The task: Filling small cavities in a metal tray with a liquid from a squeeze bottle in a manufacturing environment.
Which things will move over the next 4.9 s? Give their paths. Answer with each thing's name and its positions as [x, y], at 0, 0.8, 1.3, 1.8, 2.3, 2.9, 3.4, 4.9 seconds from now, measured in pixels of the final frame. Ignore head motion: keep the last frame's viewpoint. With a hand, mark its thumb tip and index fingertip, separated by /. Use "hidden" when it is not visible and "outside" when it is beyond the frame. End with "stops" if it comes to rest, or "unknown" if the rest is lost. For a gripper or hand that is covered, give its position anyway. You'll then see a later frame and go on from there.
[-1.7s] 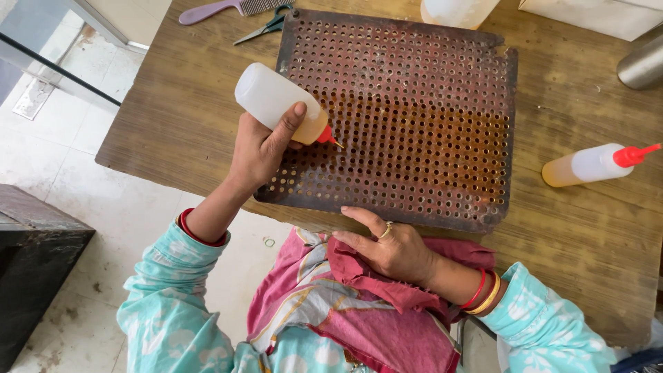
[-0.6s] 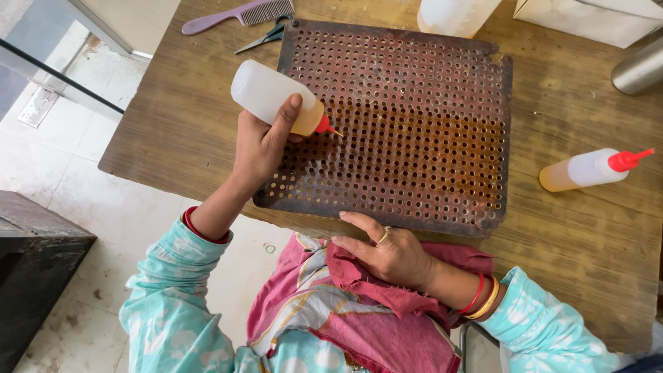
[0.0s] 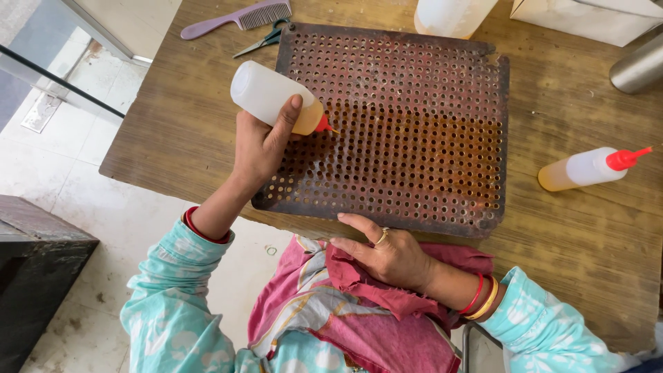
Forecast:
translucent squeeze bottle with red nozzle: [278, 99] [280, 92] [285, 91] [281, 83] [282, 73] [274, 73] [268, 76] [266, 95]
left hand: [298, 101]/[303, 104] [301, 94]/[305, 99] [301, 86]/[305, 92] [297, 81]/[304, 86] [299, 70]/[305, 78] [294, 70]/[300, 76] [282, 69]/[291, 76] [286, 95]/[289, 97]

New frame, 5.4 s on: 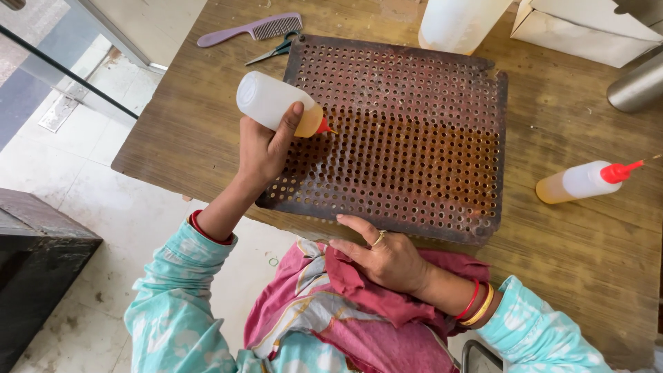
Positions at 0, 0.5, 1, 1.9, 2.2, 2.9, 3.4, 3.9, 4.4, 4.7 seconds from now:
translucent squeeze bottle with red nozzle: [281, 106] [278, 107] [275, 112] [271, 121] [275, 123] [274, 129] [268, 136] [265, 140] [268, 143] [273, 148]
left hand: [299, 105]/[301, 109] [293, 105]/[299, 109] [292, 112]/[297, 114] [287, 120]/[295, 122] [292, 123]/[295, 122] [287, 128]/[292, 127] [283, 138]/[288, 135] [285, 145]/[287, 137] [284, 147]/[284, 137] [289, 152]/[291, 145]

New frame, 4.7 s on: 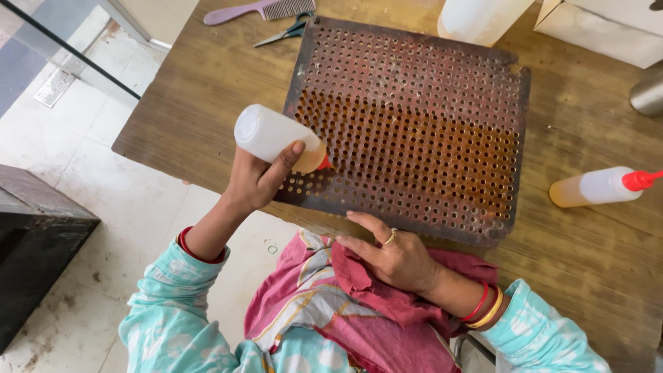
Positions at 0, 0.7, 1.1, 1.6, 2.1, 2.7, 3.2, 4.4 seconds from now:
translucent squeeze bottle with red nozzle: [281, 139] [278, 68] [274, 65] [283, 68] [286, 70] [280, 76] [275, 85] [276, 93]
left hand: [298, 144]/[299, 137] [297, 66]/[304, 70] [288, 62]/[299, 68] [300, 64]/[308, 81] [301, 66]/[307, 81] [298, 74]/[302, 81] [297, 83]/[297, 84] [294, 92]/[299, 97]

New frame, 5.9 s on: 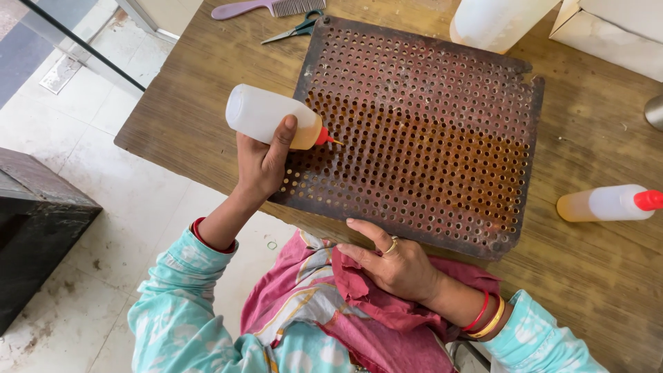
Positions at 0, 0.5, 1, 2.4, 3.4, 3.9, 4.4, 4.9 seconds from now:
translucent squeeze bottle with red nozzle: [275, 117] [274, 122] [272, 127] [267, 142] [264, 76] [273, 71] [274, 74] [272, 80]
left hand: [291, 119]/[296, 118] [294, 123]/[296, 120] [289, 129]/[294, 124] [284, 146]/[287, 140] [270, 74]/[289, 79] [287, 67]/[301, 80] [290, 72]/[301, 86] [287, 78]/[298, 88]

